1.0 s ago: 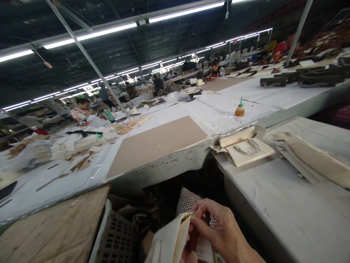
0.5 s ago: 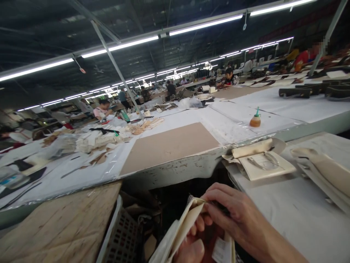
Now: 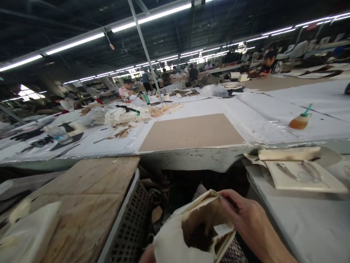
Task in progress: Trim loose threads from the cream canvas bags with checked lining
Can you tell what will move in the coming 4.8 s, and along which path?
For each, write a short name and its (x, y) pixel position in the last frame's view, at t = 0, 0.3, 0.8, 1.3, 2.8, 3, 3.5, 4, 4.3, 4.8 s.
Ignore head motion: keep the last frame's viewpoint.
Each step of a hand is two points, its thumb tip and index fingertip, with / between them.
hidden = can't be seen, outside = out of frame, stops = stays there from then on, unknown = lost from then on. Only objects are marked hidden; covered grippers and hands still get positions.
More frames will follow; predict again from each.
cream canvas bag: (192, 230) (185, 237) (196, 235) (197, 233) (217, 225) (217, 224) (216, 224) (218, 229) (217, 228) (216, 221)
left hand: (180, 251)/(182, 232) (169, 223)/(165, 218) (186, 235)/(185, 224) (185, 223)/(187, 220) (208, 202)/(209, 213) (208, 202)/(208, 214) (212, 206)/(212, 212) (214, 207)/(216, 219) (217, 207)/(219, 211) (214, 198)/(221, 203)
right hand: (222, 198)/(217, 200) (214, 206)/(210, 205) (218, 205)/(214, 207) (220, 204)/(215, 206) (223, 209)/(216, 211) (224, 208)/(216, 210) (223, 208)/(216, 212) (225, 210)/(217, 213) (224, 205)/(222, 214) (230, 213)/(226, 203)

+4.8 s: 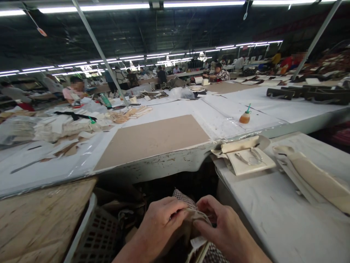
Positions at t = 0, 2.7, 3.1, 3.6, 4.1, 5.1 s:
cream canvas bag: (186, 240) (186, 240) (188, 225) (183, 226) (186, 226) (183, 234)
left hand: (184, 212)/(191, 216) (187, 210)/(187, 198) (173, 219)/(180, 213) (171, 213)/(176, 212) unknown
right hand: (200, 223)/(196, 212) (205, 221)/(194, 222) (189, 206)/(184, 204) (187, 208)/(185, 205) (189, 207)/(188, 213) (186, 215)/(183, 215)

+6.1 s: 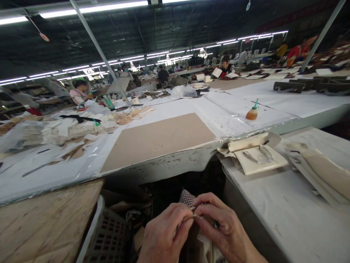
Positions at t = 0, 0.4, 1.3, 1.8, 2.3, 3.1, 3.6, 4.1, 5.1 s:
cream canvas bag: (196, 243) (195, 237) (195, 236) (193, 236) (189, 236) (183, 244) (187, 252) (193, 260) (192, 258)
left hand: (188, 221)/(193, 220) (187, 216)/(192, 223) (187, 210)/(186, 217) (185, 214)/(188, 217) (186, 217)/(187, 218) (187, 203)/(181, 207) (180, 204)/(184, 205) (181, 226)/(182, 220) (177, 222)/(182, 224)
right hand: (197, 217)/(195, 222) (198, 216)/(195, 219) (200, 213)/(202, 217) (198, 213)/(196, 218) (193, 211)/(195, 221) (208, 209)/(202, 212) (209, 260)/outside unknown

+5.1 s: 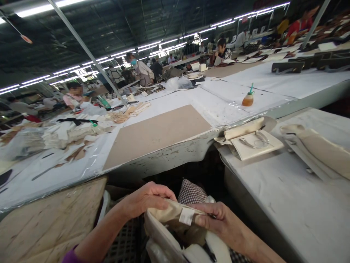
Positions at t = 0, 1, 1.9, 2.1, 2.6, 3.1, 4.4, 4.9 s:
cream canvas bag: (183, 235) (175, 236) (173, 237) (174, 236) (173, 233) (176, 233) hidden hidden
left hand: (170, 207)/(175, 209) (169, 210)/(177, 208) (176, 216)/(177, 206) (177, 215)/(177, 203) (178, 213)/(177, 212) (172, 205)/(181, 212) unknown

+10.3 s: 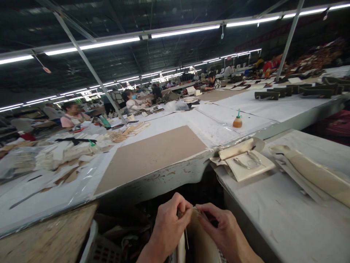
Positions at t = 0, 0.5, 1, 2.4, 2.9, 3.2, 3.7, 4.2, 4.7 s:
cream canvas bag: (196, 241) (194, 246) (192, 246) outside outside outside outside outside outside
left hand: (188, 209)/(181, 215) (188, 215)/(186, 213) (179, 216)/(183, 218) (178, 221)/(175, 219) outside outside outside (164, 247)/(170, 253) (165, 249)/outside
right hand: (199, 216)/(194, 214) (195, 216)/(192, 213) (190, 213)/(186, 215) (182, 223)/(179, 221) (179, 225)/(163, 228) (174, 226)/(171, 233) (174, 221)/(173, 230) (172, 225)/(169, 234) (175, 221)/(171, 226)

